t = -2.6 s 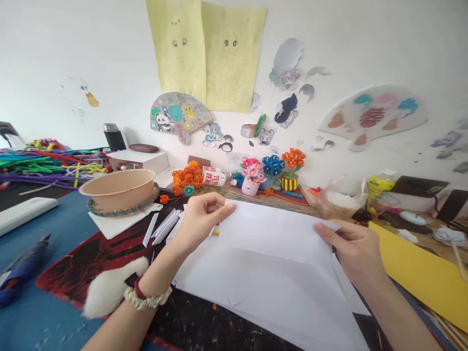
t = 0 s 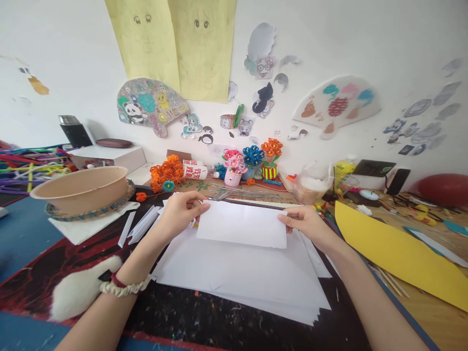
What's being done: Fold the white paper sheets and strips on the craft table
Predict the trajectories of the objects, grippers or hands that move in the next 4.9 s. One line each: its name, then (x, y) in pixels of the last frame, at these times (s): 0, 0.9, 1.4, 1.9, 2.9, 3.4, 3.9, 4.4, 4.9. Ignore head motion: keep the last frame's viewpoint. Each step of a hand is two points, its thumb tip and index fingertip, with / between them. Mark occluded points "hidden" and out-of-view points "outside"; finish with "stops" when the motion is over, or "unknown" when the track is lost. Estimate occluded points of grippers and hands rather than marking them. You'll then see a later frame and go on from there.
white rectangular paper sheet: (242, 225) (244, 228) (244, 228) (244, 225) (254, 221) (253, 228) (247, 238) (242, 224) (251, 235)
short white paper strip: hidden (227, 215) (227, 216) (260, 217) hidden hidden (257, 221) (234, 211) (238, 229)
left hand: (212, 205)/(208, 206) (222, 227)/(227, 209) (220, 223)/(222, 211) (219, 221)/(221, 217) (192, 203)/(193, 199) (237, 271)/(236, 260) (237, 224)/(237, 225) (232, 205)/(227, 211) (242, 212)/(235, 218)
right hand: (277, 217)/(284, 229) (275, 220)/(284, 231) (274, 220)/(282, 231) (273, 230)/(271, 223) (283, 219)/(281, 214) (280, 225)/(272, 214) (267, 234)/(257, 217) (261, 214)/(255, 196) (255, 221)/(249, 215)

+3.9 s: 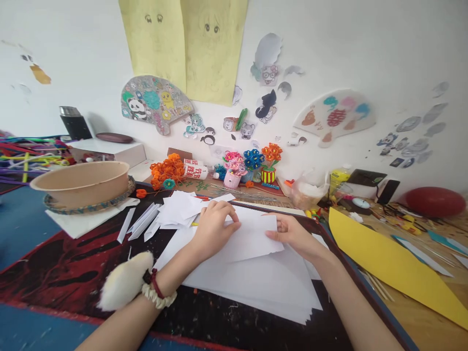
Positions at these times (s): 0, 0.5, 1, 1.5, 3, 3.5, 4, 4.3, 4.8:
white rectangular paper sheet: (246, 238) (243, 225) (251, 235) (262, 233) (265, 229) (264, 230) stops
short white paper strip: (257, 222) (235, 212) (239, 229) (243, 232) (250, 236) stops
left hand: (237, 224)/(237, 226) (234, 206)/(228, 211) (243, 213)/(236, 218) (246, 216)/(241, 218) (245, 221)/(244, 217) (245, 219)/(244, 218) (245, 217)/(243, 222) stops
right hand: (266, 235)/(257, 219) (262, 216)/(256, 198) (256, 222)/(250, 216) (256, 221)/(254, 218) (258, 221)/(258, 218) (258, 223)/(258, 219) stops

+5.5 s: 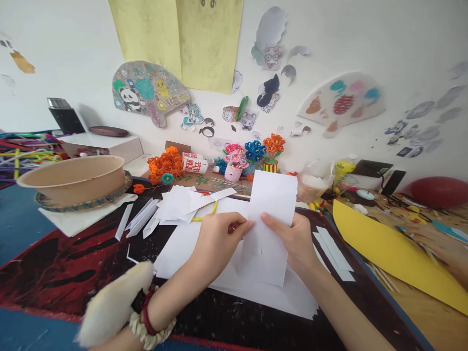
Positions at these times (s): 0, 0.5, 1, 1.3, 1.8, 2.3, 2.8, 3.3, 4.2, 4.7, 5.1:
white rectangular paper sheet: (268, 227) (268, 228) (269, 226) (265, 231) (266, 230) (269, 229) (274, 226) (276, 230) (270, 242) (275, 238) (277, 235)
left hand: (252, 224)/(248, 237) (253, 225)/(250, 239) (254, 222)/(248, 236) (247, 207)/(245, 222) (248, 206)/(244, 223) (255, 217)/(251, 230) (264, 230)/(255, 242) (264, 230)/(257, 246) (258, 233)/(251, 247) (259, 235)/(250, 246) (257, 240)/(248, 250)

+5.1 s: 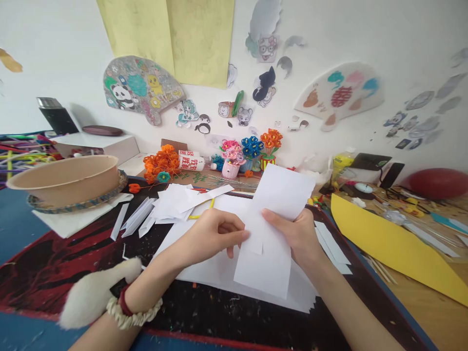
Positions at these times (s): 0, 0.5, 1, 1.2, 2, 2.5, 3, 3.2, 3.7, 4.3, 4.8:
white rectangular paper sheet: (272, 231) (272, 229) (265, 228) (256, 237) (242, 270) (241, 275) (243, 275) (244, 275) (244, 266) (246, 288) (245, 282)
short white paper strip: (255, 229) (255, 227) (250, 231) (243, 231) (242, 254) (242, 257) (243, 259) (243, 259) (245, 248) hidden hidden
left hand: (252, 237)/(244, 247) (254, 242)/(242, 252) (255, 223)/(247, 232) (253, 225)/(243, 233) (241, 258)/(231, 253) (235, 259)/(228, 257) (229, 266)/(219, 257) (228, 264)/(219, 257) (229, 251)/(230, 253) (232, 283)/(227, 279) (227, 272)/(222, 286)
right hand: (263, 211)/(264, 206) (265, 210)/(266, 204) (260, 213)/(261, 207) (258, 213)/(257, 206) (251, 257)/(249, 250) (252, 263)/(254, 257) (254, 266)/(261, 259) (257, 266)/(266, 259) (257, 250)/(263, 251) (259, 275)/(266, 292) (263, 268)/(259, 283)

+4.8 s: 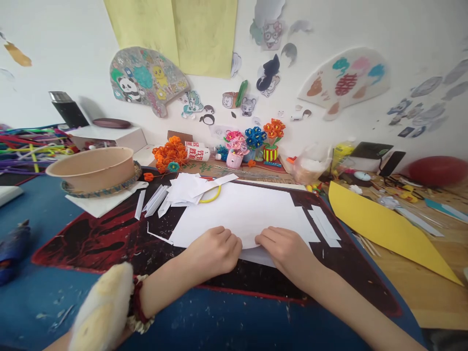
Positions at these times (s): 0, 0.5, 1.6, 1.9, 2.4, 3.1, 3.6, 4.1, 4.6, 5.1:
white rectangular paper sheet: (249, 250) (247, 224) (245, 215) stops
short white paper strip: hidden (247, 237) (246, 227) stops
left hand: (234, 242)/(230, 253) (234, 239)/(236, 237) (237, 233)/(230, 228) (237, 233)/(228, 226) (237, 234)/(229, 225) (237, 236)/(230, 225) (236, 236)/(231, 224) (236, 236)/(229, 227) (234, 234)/(225, 228) (235, 236)/(223, 228)

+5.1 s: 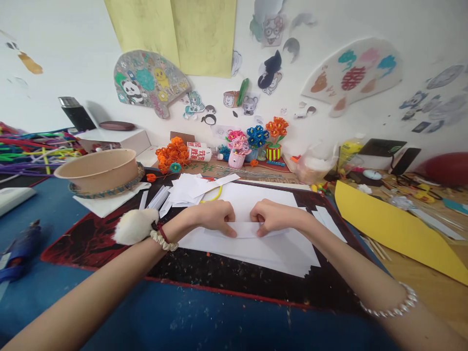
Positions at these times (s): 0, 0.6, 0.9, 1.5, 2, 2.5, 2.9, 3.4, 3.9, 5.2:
left hand: (235, 237)/(224, 228) (235, 237)/(224, 229) (234, 236)/(224, 229) (234, 237)/(225, 230) (234, 236)/(227, 230) (234, 237)/(225, 231) (234, 238)/(229, 231) (236, 234)/(252, 232) (235, 228)/(251, 240) (182, 233)/(205, 240)
right hand: (261, 237)/(263, 229) (260, 237)/(262, 230) (261, 238)/(263, 230) (261, 240)/(264, 230) (260, 239)/(263, 229) (261, 238)/(262, 229) (261, 238)/(261, 229) (259, 237)/(255, 219) stops

